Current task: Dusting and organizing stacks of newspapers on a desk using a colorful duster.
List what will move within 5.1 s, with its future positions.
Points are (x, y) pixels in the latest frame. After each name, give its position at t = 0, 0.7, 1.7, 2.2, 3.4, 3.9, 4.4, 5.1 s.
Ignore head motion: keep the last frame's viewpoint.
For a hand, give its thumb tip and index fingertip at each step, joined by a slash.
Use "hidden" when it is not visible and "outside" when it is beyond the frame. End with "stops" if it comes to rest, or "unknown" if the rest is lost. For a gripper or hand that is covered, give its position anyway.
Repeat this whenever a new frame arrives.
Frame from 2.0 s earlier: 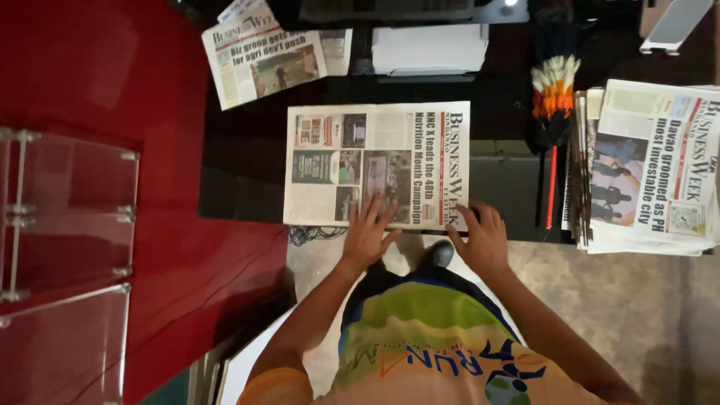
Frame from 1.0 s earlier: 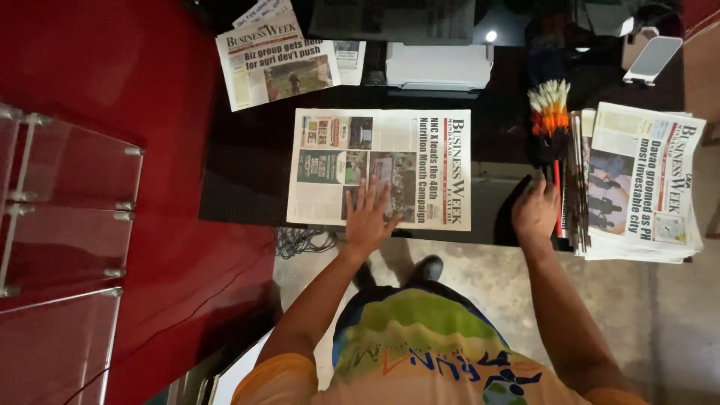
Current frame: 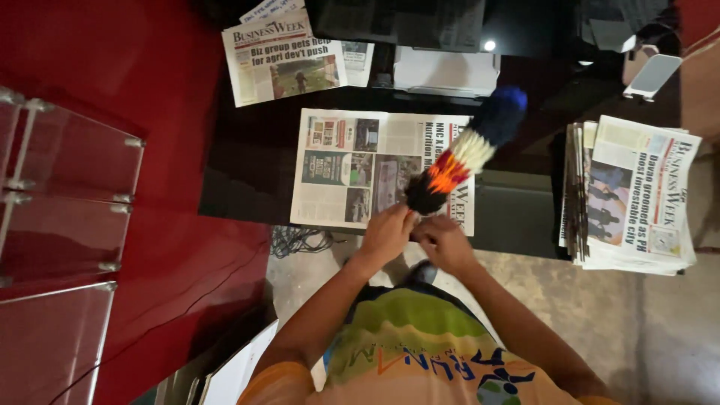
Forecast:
multicolored feather duster with red handle: (448, 172) (353, 179) (297, 211) (278, 169) (437, 136) (417, 215) (458, 203) (522, 150)
left hand: (414, 214)/(407, 215) (317, 230)/(316, 234) (302, 259)/(302, 265) (283, 218)/(285, 227) (376, 220)/(357, 193) stops
right hand: (420, 244)/(419, 240) (436, 218)/(433, 210) (438, 218)/(438, 206) (438, 220)/(436, 206) (472, 190)/(475, 185) (478, 244)/(470, 233) (495, 247)/(487, 233) (532, 202)/(536, 201)

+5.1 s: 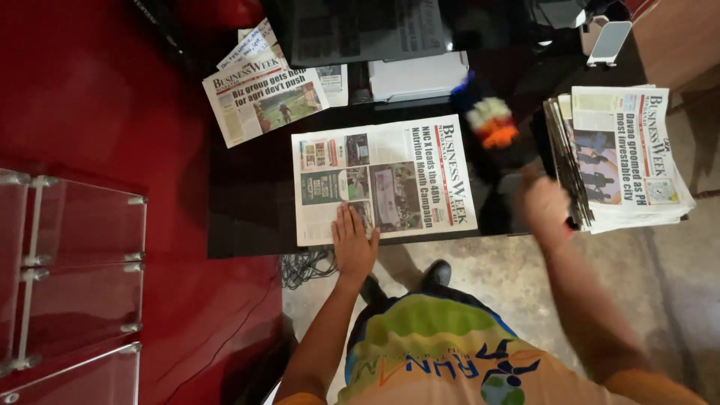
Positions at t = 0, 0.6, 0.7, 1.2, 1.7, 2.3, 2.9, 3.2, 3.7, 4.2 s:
multicolored feather duster with red handle: (498, 134) (408, 202) (431, 187) (419, 135) (358, 150) (407, 198) (475, 202) (436, 205) (512, 138) (513, 119)
newspaper with Nutrition Month and Protest rallies headlines: (384, 180) (384, 180) (384, 180) (384, 180) (384, 180) (384, 180) (384, 180) (384, 180) (381, 195) (388, 191)
left hand: (377, 229)/(350, 208) (377, 228)/(350, 207) (377, 229)/(349, 207) (378, 226)/(351, 204) (394, 234)/(388, 216) (402, 242)/(389, 220) (384, 249)/(374, 221) (382, 248)/(376, 221) (388, 253)/(386, 234) (353, 223)/(351, 214)
right hand: (520, 181)/(524, 180) (472, 214)/(467, 206) (482, 216)/(479, 209) (460, 176)/(466, 178) (410, 177)/(408, 170) (459, 222)/(454, 211) (494, 248)/(495, 242) (475, 248)/(469, 238) (513, 184)/(519, 174) (527, 168)/(540, 150)

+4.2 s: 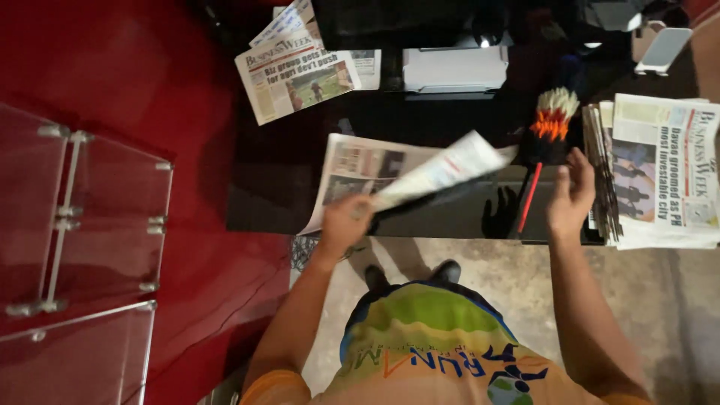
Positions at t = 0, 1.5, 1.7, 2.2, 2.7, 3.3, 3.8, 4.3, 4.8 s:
newspaper with Nutrition Month and Protest rallies headlines: (411, 174) (415, 186) (413, 173) (412, 195) (496, 189) (485, 184) stops
thick newspaper stack with Davao headline: (657, 171) (657, 171) (657, 171) (657, 171) (628, 164) (642, 171) (644, 181) (651, 183) (699, 193)
left hand: (370, 204)/(370, 195) (358, 225)/(355, 212) (377, 227)/(378, 241) (385, 195)/(388, 195) (486, 175)/(485, 160) (595, 180)/(581, 168) (613, 140)/(574, 123) (634, 144)/(595, 124) (653, 149)/(635, 120)
right hand: (556, 170)/(572, 153) (458, 233)/(457, 228) (438, 234)/(438, 227) (494, 247)/(493, 233) (681, 188)/outside (665, 186)/(691, 174) (673, 199)/(699, 192) (666, 210)/(679, 201) (698, 232)/outside

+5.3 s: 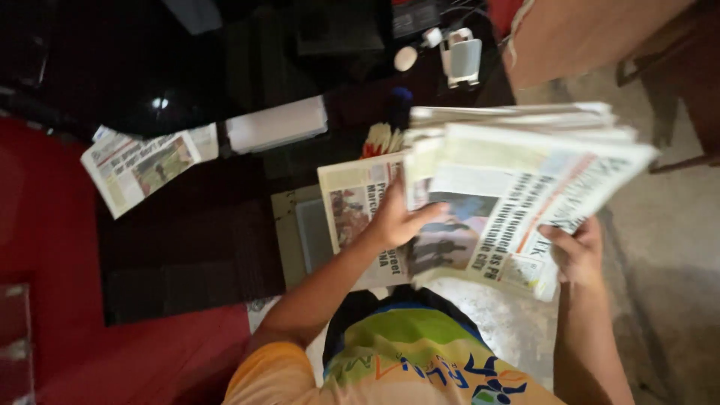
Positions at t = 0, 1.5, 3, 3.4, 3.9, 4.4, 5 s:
multicolored feather duster with red handle: (380, 139) (380, 139) (198, 353) (261, 228) (191, 260) (247, 323) (341, 269)
thick newspaper stack with Davao headline: (512, 202) (484, 200) (494, 197) stops
newspaper with Biz group headline: (141, 171) (141, 171) (141, 171) (141, 171) (141, 171) (141, 171) (157, 181)
left hand: (446, 209)/(435, 163) (441, 185)/(409, 159) (105, 326)/(105, 319) (43, 349)/(44, 338) (49, 325)/(46, 315) (118, 265)/(103, 257) (179, 211)/(171, 192)
right hand: (543, 232)/(555, 195) (513, 188)/(526, 169) (271, 360)/(268, 328) (299, 279)/(306, 276) (247, 288)/(239, 275) (307, 317)/(303, 313) (412, 304)/(400, 297)

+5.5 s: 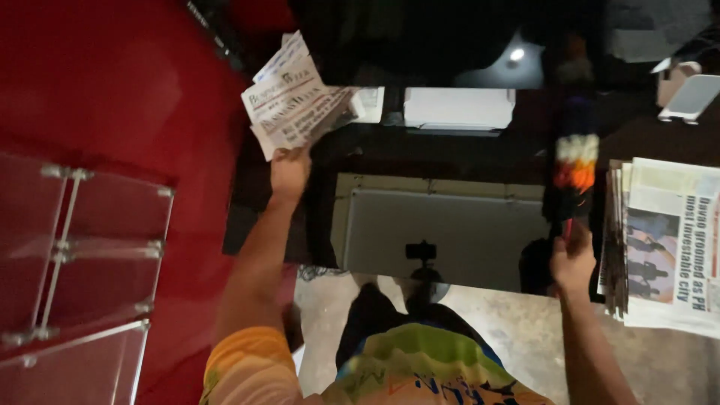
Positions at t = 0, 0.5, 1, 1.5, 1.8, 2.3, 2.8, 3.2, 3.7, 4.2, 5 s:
multicolored feather duster with red handle: (574, 174) (568, 161) (568, 161) (568, 161) (568, 161) (568, 161) (568, 161) (568, 161) (571, 166) (424, 232) (506, 221)
newspaper with Biz group headline: (302, 124) (389, 205) (390, 211) (387, 213) (381, 226) (450, 201) (408, 200) (397, 209) stops
left hand: (299, 157)/(302, 152) (381, 258)/(389, 243) (344, 203)/(335, 191) (353, 205)/(342, 202) (354, 214)/(352, 209) (319, 214)/(313, 206) (378, 200)/(373, 176) (418, 248)/(408, 214) (410, 237)/(400, 198) (407, 239)/(395, 201) (399, 229)/(392, 209)
right hand: (559, 238)/(571, 225) (507, 209)/(530, 182) (422, 242)/(429, 213) (420, 244)/(427, 212) (423, 218)/(440, 176) (537, 170)/(537, 163) (478, 187)/(505, 170) (434, 222)/(438, 193) (536, 213)/(567, 193) (463, 279)/(458, 259) (514, 277)/(507, 267)

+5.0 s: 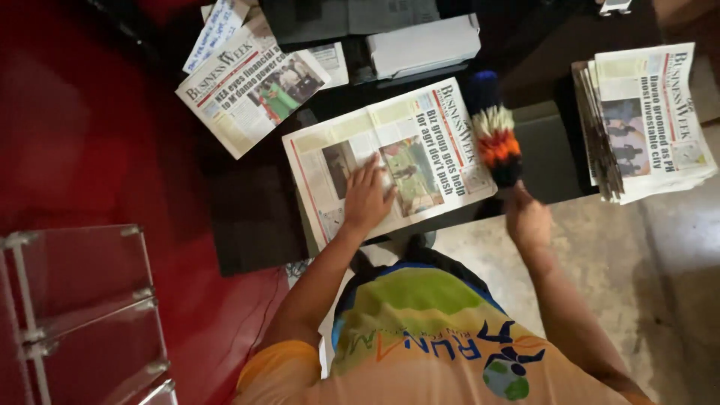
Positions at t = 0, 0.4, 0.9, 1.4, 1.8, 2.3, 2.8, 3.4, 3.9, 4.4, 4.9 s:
multicolored feather duster with red handle: (497, 146) (484, 155) (486, 128) (479, 133) (427, 140) (392, 151) (320, 194) (298, 233) (298, 246) (302, 213) (302, 187)
left hand: (396, 188)/(384, 171) (397, 186)/(381, 165) (397, 186)/(382, 169) (398, 186)/(384, 171) (434, 195)/(439, 202) (418, 200)/(420, 203) (334, 242)/(340, 238) (324, 271)/(330, 275) (329, 276)/(334, 278) (327, 251)/(328, 251) (317, 230)/(318, 230)
right hand: (517, 199)/(507, 193) (500, 206)/(496, 195) (500, 176)/(495, 167) (494, 176)/(492, 166) (436, 195)/(424, 191) (447, 185)/(436, 170) (433, 187)/(426, 162) (436, 186)/(432, 160) stops

